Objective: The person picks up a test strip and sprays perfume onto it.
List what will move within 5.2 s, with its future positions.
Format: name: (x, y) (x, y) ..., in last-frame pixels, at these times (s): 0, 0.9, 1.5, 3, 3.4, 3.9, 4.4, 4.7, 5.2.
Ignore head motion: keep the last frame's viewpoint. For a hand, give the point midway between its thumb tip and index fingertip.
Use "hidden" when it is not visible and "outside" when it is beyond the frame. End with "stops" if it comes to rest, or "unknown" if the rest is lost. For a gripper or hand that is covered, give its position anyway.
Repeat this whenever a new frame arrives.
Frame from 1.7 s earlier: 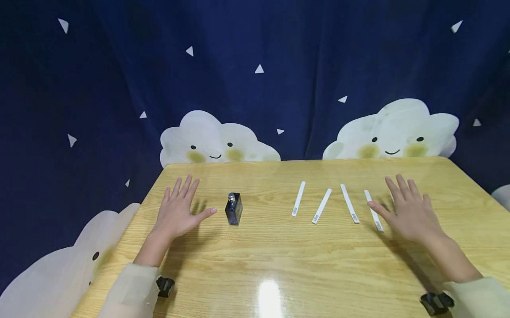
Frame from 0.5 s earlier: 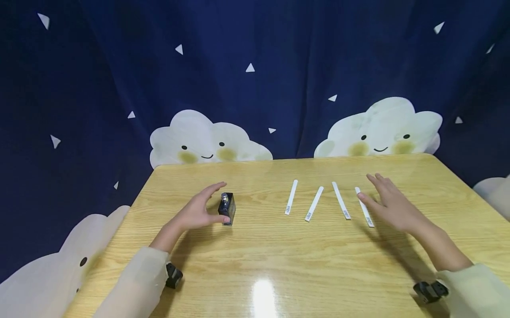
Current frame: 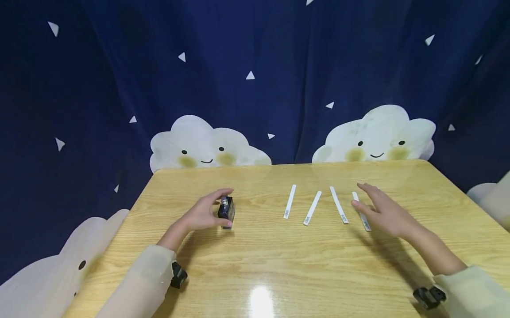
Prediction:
white paper test strip: (290, 201) (290, 201) (290, 201) (286, 203) (286, 203) (286, 203) (284, 203) (281, 202) (279, 203)
right hand: (358, 192) (330, 201) (302, 195) (292, 209) (292, 207) (294, 206) (291, 205) (286, 204) (284, 205)

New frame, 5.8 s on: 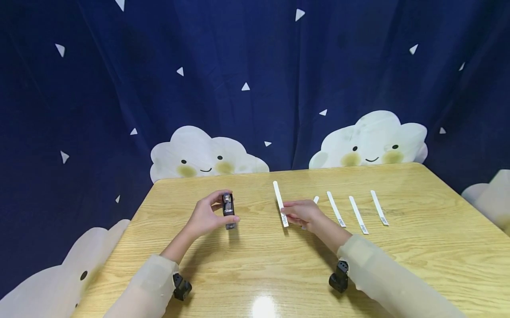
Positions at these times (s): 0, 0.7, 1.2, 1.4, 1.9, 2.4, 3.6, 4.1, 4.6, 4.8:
dark glass perfume bottle: (229, 211) (231, 211) (234, 212) (236, 212) stops
white paper test strip: (280, 204) (282, 204) (282, 205) (281, 205) (282, 205) (279, 206) (268, 214) stops
left hand: (238, 205) (242, 207) (245, 208) (246, 203) stops
right hand: (284, 208) (285, 209) (284, 210) (284, 210) (285, 210) (281, 211) (272, 219) stops

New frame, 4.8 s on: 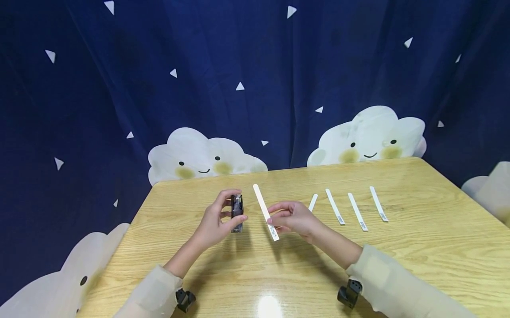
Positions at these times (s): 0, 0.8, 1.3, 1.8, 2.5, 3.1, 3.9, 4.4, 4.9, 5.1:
white paper test strip: (266, 212) (268, 215) (269, 215) (272, 213) (279, 210) (277, 215) stops
white paper test strip: (312, 204) (312, 204) (312, 204) (312, 204) (312, 204) (312, 204) (312, 204) (312, 204) (312, 204) (301, 215)
right hand: (269, 218) (273, 220) (273, 220) (276, 219) (281, 213) (279, 219) (293, 213) (308, 211) stops

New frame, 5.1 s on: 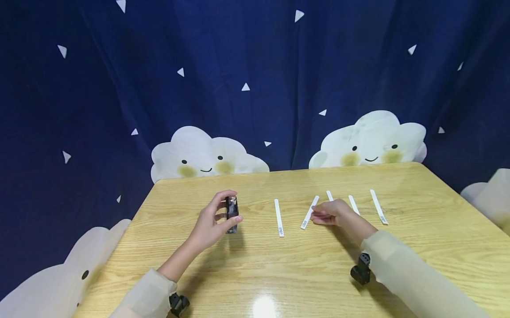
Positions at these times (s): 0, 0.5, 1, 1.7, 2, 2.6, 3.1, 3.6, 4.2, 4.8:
white paper test strip: (310, 212) (305, 211) (307, 213) (307, 215) (308, 215) (310, 217) (309, 213) (315, 201) (300, 208) (293, 215)
right hand: (312, 210) (307, 210) (308, 217) (309, 217) (310, 220) (313, 222) (310, 219) (308, 213) (299, 217) (292, 226)

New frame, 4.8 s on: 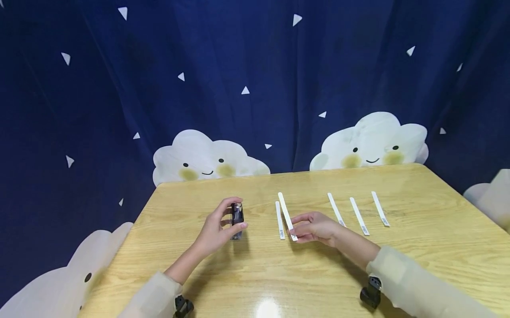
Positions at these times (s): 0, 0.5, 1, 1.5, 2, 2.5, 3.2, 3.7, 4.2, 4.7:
dark glass perfume bottle: (237, 221) (241, 217) (246, 213) (247, 215) (246, 214) (245, 210) (243, 212) (241, 214) (238, 216) (236, 216)
left hand: (247, 212) (251, 208) (257, 205) (260, 208) (260, 206) (258, 202) (255, 202) (252, 204) (250, 206) (247, 208)

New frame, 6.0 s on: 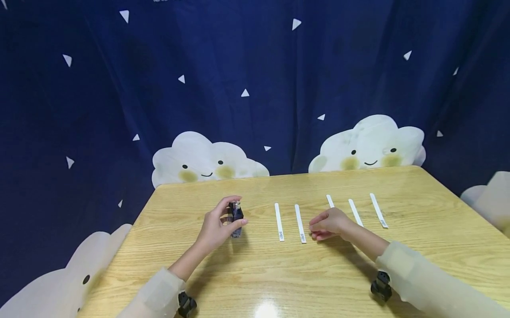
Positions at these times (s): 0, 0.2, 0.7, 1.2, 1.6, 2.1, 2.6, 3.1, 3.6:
white paper test strip: (331, 201) (331, 201) (331, 201) (335, 212) (326, 216) (329, 216) (329, 216) (335, 217) (331, 218)
right hand: (311, 228) (319, 226) (334, 218) (341, 217) (340, 220) (339, 223) stops

